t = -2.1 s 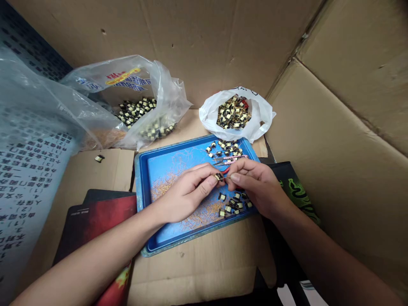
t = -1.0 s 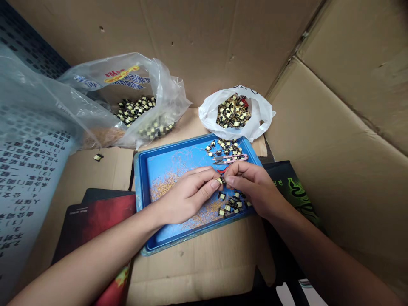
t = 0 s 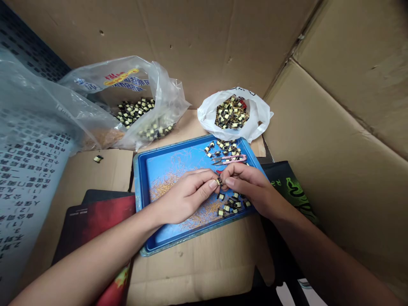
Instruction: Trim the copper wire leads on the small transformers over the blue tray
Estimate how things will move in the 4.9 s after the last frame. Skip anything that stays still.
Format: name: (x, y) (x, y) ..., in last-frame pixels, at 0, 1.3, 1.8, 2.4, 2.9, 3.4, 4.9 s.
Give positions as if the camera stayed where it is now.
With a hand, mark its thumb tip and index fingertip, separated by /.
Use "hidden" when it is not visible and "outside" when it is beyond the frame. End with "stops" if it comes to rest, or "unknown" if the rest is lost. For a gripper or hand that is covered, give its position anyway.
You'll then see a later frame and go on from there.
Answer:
left hand: (221, 183)/(218, 197) (222, 186)/(215, 200) (223, 189)/(213, 203) (222, 188)/(213, 202) (221, 186)/(217, 199) (221, 189)/(216, 201) (214, 193)/(201, 201)
right hand: (224, 180)/(226, 186) (222, 187)/(225, 188) (222, 189)/(227, 192) (227, 186)/(227, 186) (223, 185)/(228, 188) (223, 188)/(227, 190) (224, 196)/(225, 199)

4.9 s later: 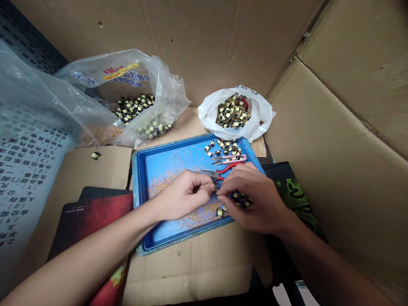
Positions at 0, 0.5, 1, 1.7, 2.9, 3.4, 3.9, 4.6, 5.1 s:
small black and yellow transformer: (215, 187) (216, 184) (215, 189) (217, 186) (219, 174) (220, 177) (220, 179) (218, 176) (220, 179)
left hand: (213, 193)/(200, 201) (215, 185)/(205, 201) (214, 197)/(203, 204) (220, 186)/(207, 202) (223, 183)/(222, 189) (226, 185)/(222, 189) (225, 187)/(221, 190) (225, 184)/(215, 194) (226, 187)/(216, 195)
right hand: (224, 197)/(224, 199) (223, 192)/(223, 197) (221, 192)/(220, 195) (219, 188)/(221, 187) (226, 178)/(227, 177) (224, 177)/(225, 179) (223, 180)/(225, 180) stops

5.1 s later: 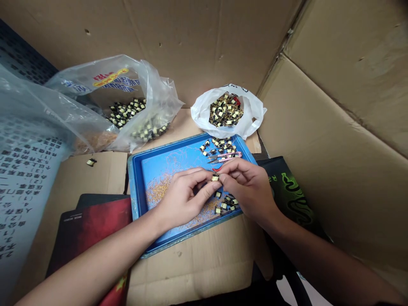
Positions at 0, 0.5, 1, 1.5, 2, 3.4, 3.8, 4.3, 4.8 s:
left hand: (221, 184)/(212, 193) (219, 183)/(211, 190) (219, 185)/(214, 187) (218, 187)/(217, 187) (218, 180)/(208, 194) (217, 184)/(206, 197) (218, 190)/(213, 196) (216, 189)/(205, 200) (216, 185)/(200, 198)
right hand: (219, 178)/(221, 180) (218, 176)/(220, 177) (219, 179)/(219, 178) (217, 179)/(220, 179) (217, 177)/(218, 178) (231, 177)/(224, 175) (224, 187)/(212, 182) (218, 181)/(218, 186) (225, 174)/(223, 178)

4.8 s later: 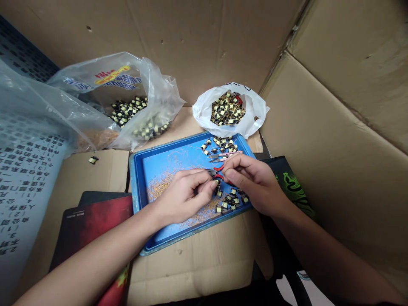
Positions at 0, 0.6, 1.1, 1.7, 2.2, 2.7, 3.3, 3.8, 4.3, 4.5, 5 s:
small black and yellow transformer: (216, 181) (212, 179) (214, 178) (213, 178) (213, 179) (217, 183) (215, 182) (215, 180) (208, 170) (207, 168) (195, 159)
red and black needle-nose pliers: (218, 173) (218, 173) (218, 173) (218, 173) (218, 173) (218, 173) (218, 173) (218, 173) (220, 173) (221, 171) (228, 162)
left hand: (217, 185)/(201, 197) (214, 179)/(199, 195) (215, 179)/(199, 195) (216, 181)/(200, 196) (215, 183)/(199, 197) (217, 186)/(203, 199) (215, 186)/(209, 193) (217, 183)/(215, 193) (218, 179)/(216, 171) (215, 176)/(219, 169) (200, 162)/(209, 154)
right hand: (226, 173)/(225, 177) (220, 191)/(215, 180) (219, 191)/(225, 172) (228, 172)/(227, 174) (218, 177)/(221, 183) (231, 165)/(232, 170) (224, 178)/(222, 170) (221, 183)/(215, 182) (222, 178)/(221, 168) (222, 174)/(222, 167) (224, 170)/(222, 163)

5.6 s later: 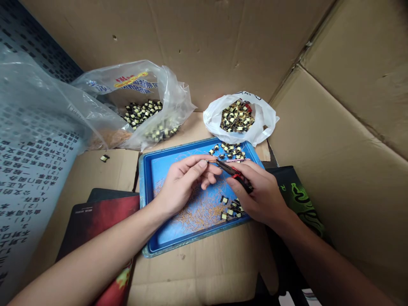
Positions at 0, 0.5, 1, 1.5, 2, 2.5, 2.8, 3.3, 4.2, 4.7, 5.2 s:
small black and yellow transformer: (207, 163) (207, 165) (206, 168) (206, 168) (205, 168) (205, 169) stops
red and black needle-nose pliers: (234, 173) (234, 174) (233, 175) (233, 174) (233, 174) (239, 172) (236, 177) (238, 176) (237, 174) (237, 177) (246, 167)
left hand: (210, 163)/(218, 160) (211, 164)/(219, 163) (213, 169)/(220, 169) (213, 169)/(218, 172) (212, 170)/(217, 174) (212, 170)/(216, 175) (213, 171)/(217, 175) (212, 169)/(216, 174) (213, 171)/(217, 175) (212, 171)/(218, 174) (214, 174)/(218, 179)
right hand: (229, 180)/(223, 168) (231, 180)/(224, 168) (230, 180)/(224, 170) (229, 180)/(225, 168) (229, 182)/(224, 169) (234, 179)/(229, 163) (232, 185)/(226, 170) (233, 185)/(227, 169) (233, 181)/(228, 166) (233, 185)/(227, 169) (242, 171)/(240, 159)

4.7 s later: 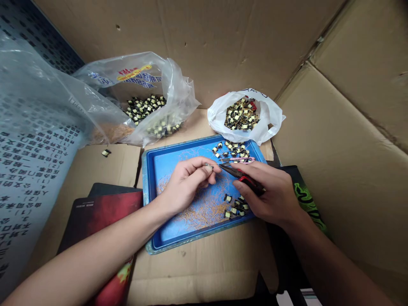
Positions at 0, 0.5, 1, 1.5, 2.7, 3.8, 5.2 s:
small black and yellow transformer: (209, 167) (209, 169) (210, 169) (210, 170) (211, 172) (214, 169) (114, 74)
red and black needle-nose pliers: (241, 175) (250, 165) (242, 175) (242, 176) (238, 178) (227, 184) (229, 180)
left hand: (216, 168)/(221, 172) (218, 171)/(222, 177) (216, 170)/(223, 174) (216, 171)/(222, 177) (218, 172)/(223, 179) (219, 172)/(228, 166) (131, 90)/(110, 68)
right hand: (236, 183)/(230, 167) (246, 170)/(244, 158) (237, 183)/(231, 166) (237, 185)/(231, 168) (235, 184)/(230, 167) (225, 187)/(223, 180) (242, 170)/(244, 150)

